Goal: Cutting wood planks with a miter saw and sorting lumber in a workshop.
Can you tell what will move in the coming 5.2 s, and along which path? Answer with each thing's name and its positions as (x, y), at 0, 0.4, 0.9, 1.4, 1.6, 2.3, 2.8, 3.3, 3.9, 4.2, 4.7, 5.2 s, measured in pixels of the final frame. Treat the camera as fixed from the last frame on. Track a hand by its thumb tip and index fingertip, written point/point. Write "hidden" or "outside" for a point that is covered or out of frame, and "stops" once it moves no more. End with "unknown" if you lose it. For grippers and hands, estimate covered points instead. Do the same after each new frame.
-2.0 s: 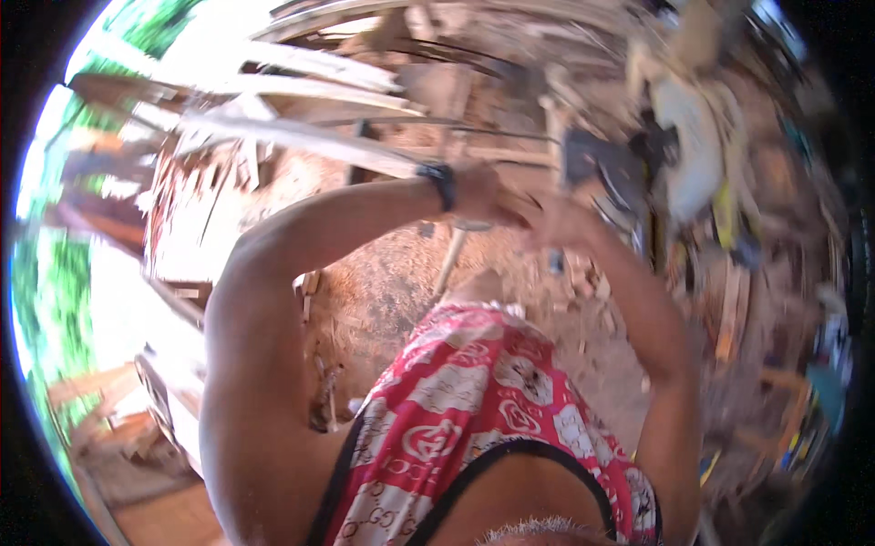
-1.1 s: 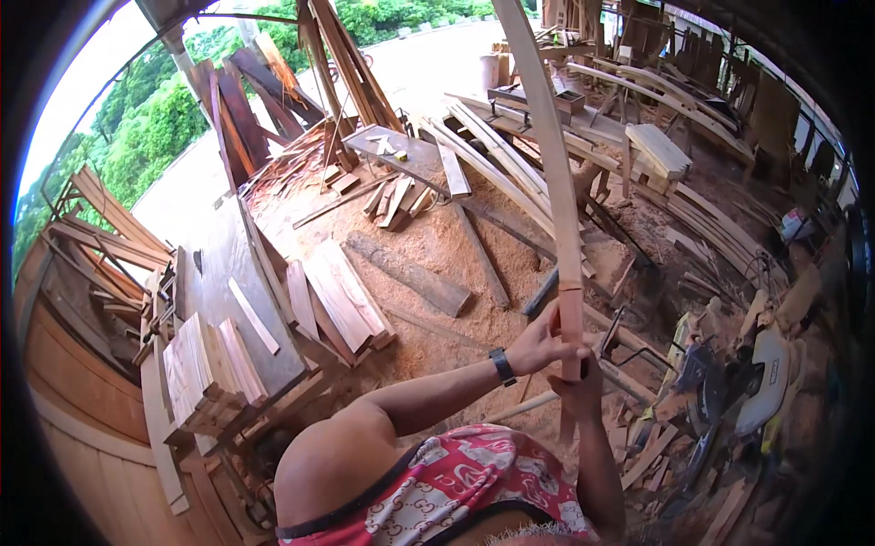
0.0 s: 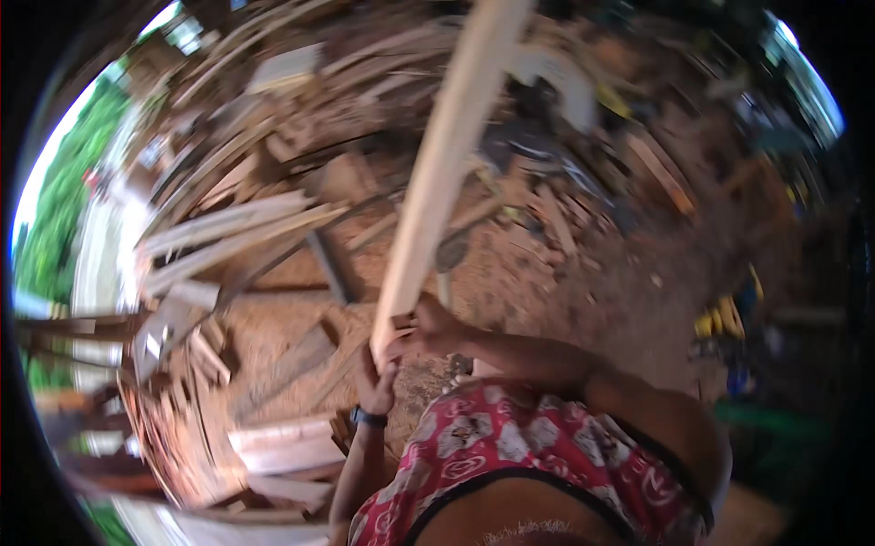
long wooden plank with notched ends: (437, 171) (517, 172) (536, 225) (502, 248) (480, 266) (465, 276) (439, 269) (419, 255) (440, 261) (437, 263) (440, 260) (445, 254)
grey and green Ryobi miter saw: (547, 109) (547, 109) (547, 109) (547, 109) (547, 109) (547, 109) (547, 109) (547, 109) (562, 110) (567, 115) (574, 93) (573, 96)
left hand: (397, 359)/(377, 334) (412, 355)/(396, 344) (387, 305)/(372, 294) (344, 330)/(329, 333) (319, 344)/(307, 350) (312, 343)/(310, 359) (276, 370)/(275, 370) (255, 378)/(252, 384) (245, 375)/(251, 376) (245, 376)/(254, 375) (243, 367)/(253, 366) (264, 362)/(270, 360)
right hand: (392, 345)/(387, 299) (415, 337)/(423, 304) (406, 278)/(421, 265) (373, 305)/(382, 301) (429, 291)/(420, 296) (546, 234)/(529, 227) (501, 243)/(473, 230) (430, 236)/(416, 247) (660, 141)/(660, 112) (661, 137)/(659, 112) (668, 54)/(653, 28) (667, 52)/(658, 29)

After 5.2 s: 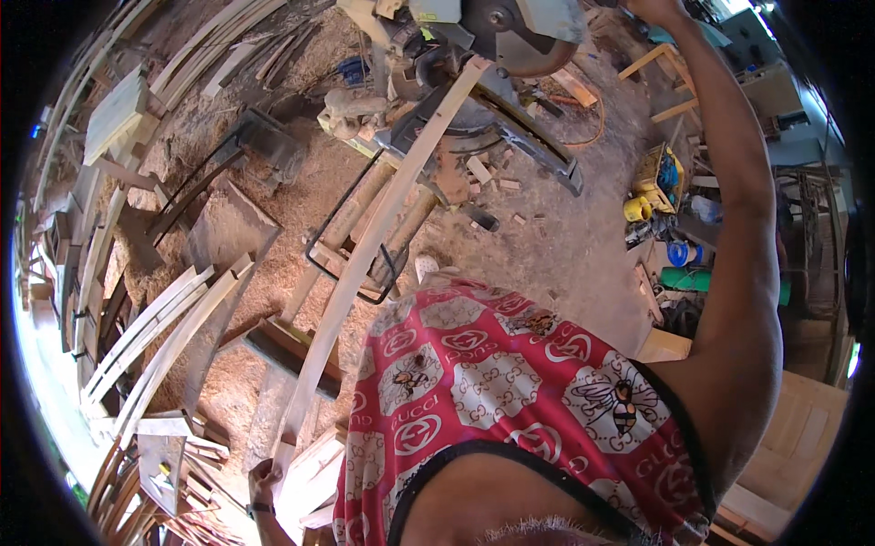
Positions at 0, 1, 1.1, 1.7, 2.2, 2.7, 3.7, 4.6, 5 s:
long wooden plank with notched ends: (364, 255) (379, 267) (377, 268) (375, 273) (379, 258) (397, 274) (418, 277) (384, 262) (364, 218)
left hand: (278, 470)/(277, 459) (299, 478)/(292, 474) (299, 480)/(293, 476) (291, 476)/(285, 477) (298, 444)/(294, 449) (319, 479)/(312, 479) (347, 492)/(343, 485) (300, 440)/(301, 444) (281, 364)/(275, 380)
right hand: outside outside outside outside outside outside outside (627, 11)/outside (619, 12)/outside

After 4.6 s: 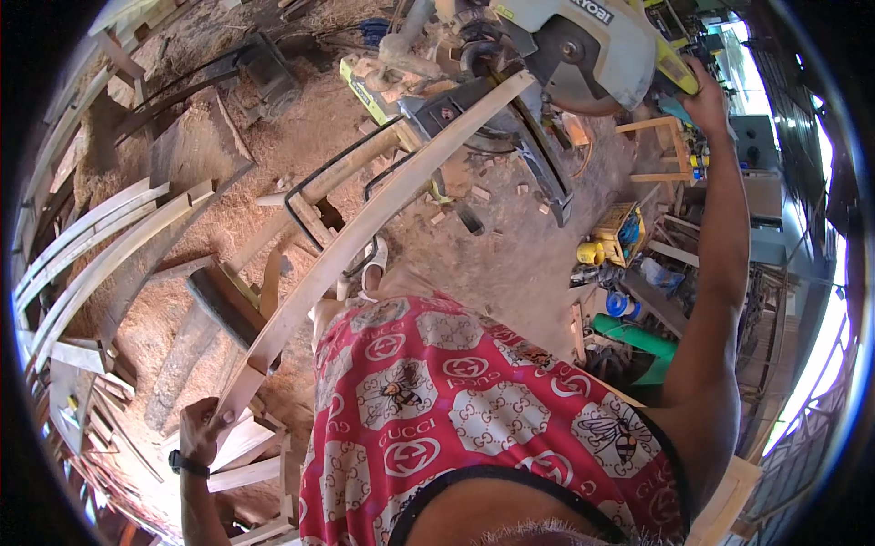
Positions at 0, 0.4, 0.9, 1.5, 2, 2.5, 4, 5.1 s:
long wooden plank with notched ends: (362, 229) (359, 176) (289, 161) (318, 136) (339, 145) (356, 159) (410, 115) (417, 108)
grey and green Ryobi miter saw: (554, 66) (551, 64) (649, 73) (630, 66) (528, 67) (500, 131) stops
left hand: (230, 410)/(226, 412) (224, 315)/(210, 331) (208, 233)/(201, 247) (307, 124)/(298, 132) (398, 99)/(369, 110) (389, 176)/(354, 150) (343, 173)/(321, 146) (330, 172)/(319, 148)
right hand: (680, 86)/(682, 50) (678, 86)/(681, 47) (651, 73)/(657, 38) (649, 72)/(659, 33) (642, 91)/(650, 50) (481, 141)/(455, 103) (355, 165)/(350, 134) (365, 156)/(358, 122)

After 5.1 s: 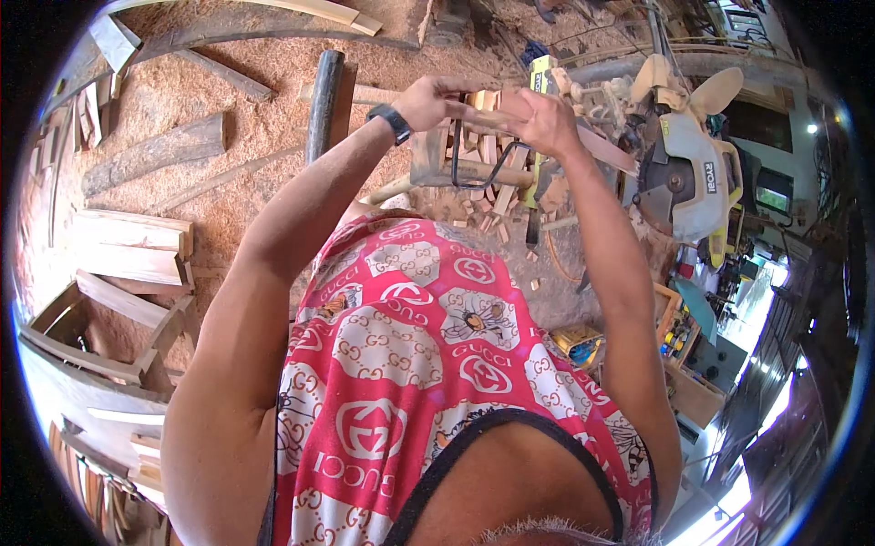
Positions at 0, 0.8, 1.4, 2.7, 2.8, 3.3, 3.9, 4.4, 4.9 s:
left hand: (473, 108)/(477, 87) (458, 91)/(484, 100) (450, 94)/(478, 101) (449, 92)/(477, 98) (450, 92)/(477, 99) (447, 86)/(483, 101) (459, 95)/(484, 109) (465, 107)/(458, 74) (482, 110)/(479, 82)
right hand: (503, 122)/(520, 99) (494, 119)/(510, 100) (487, 124)/(506, 103) (486, 119)/(503, 104) (487, 118)/(503, 103) (493, 117)/(502, 96) (491, 116)/(503, 93) (492, 119)/(508, 96) (484, 121)/(507, 101)

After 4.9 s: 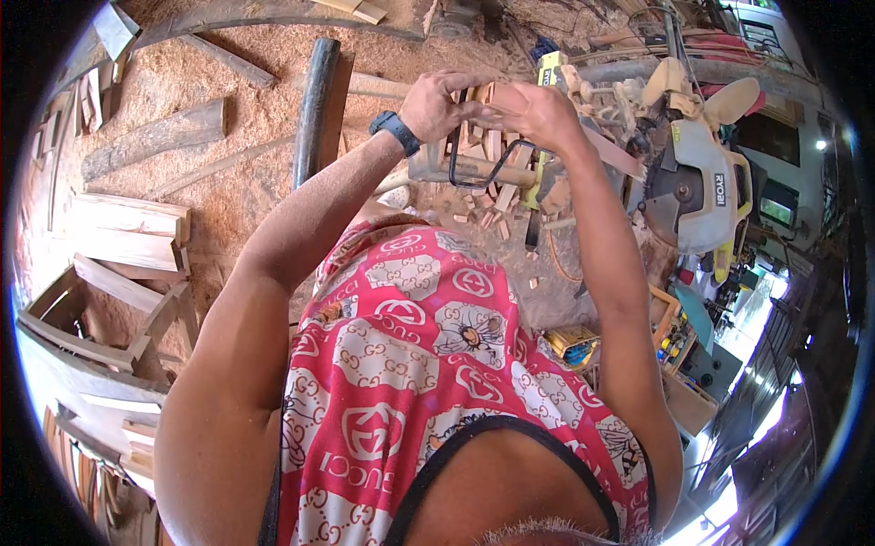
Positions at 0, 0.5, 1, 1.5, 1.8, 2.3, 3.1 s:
long wooden plank with notched ends: (574, 126) (577, 127) (579, 127) (592, 139) (580, 130) (548, 110) (513, 96)
left hand: (488, 107)/(487, 78) (493, 110)/(491, 86) (501, 92)/(501, 87) (535, 112)/(520, 92) (523, 94)/(510, 90) (464, 67)/(463, 60) (383, 46)/(377, 39)
right hand: (490, 118)/(515, 98) (502, 120)/(517, 94) (511, 122)/(526, 93) (527, 116)/(542, 104) (518, 119)/(520, 100) (585, 119)/(601, 116) (578, 117)/(553, 119)

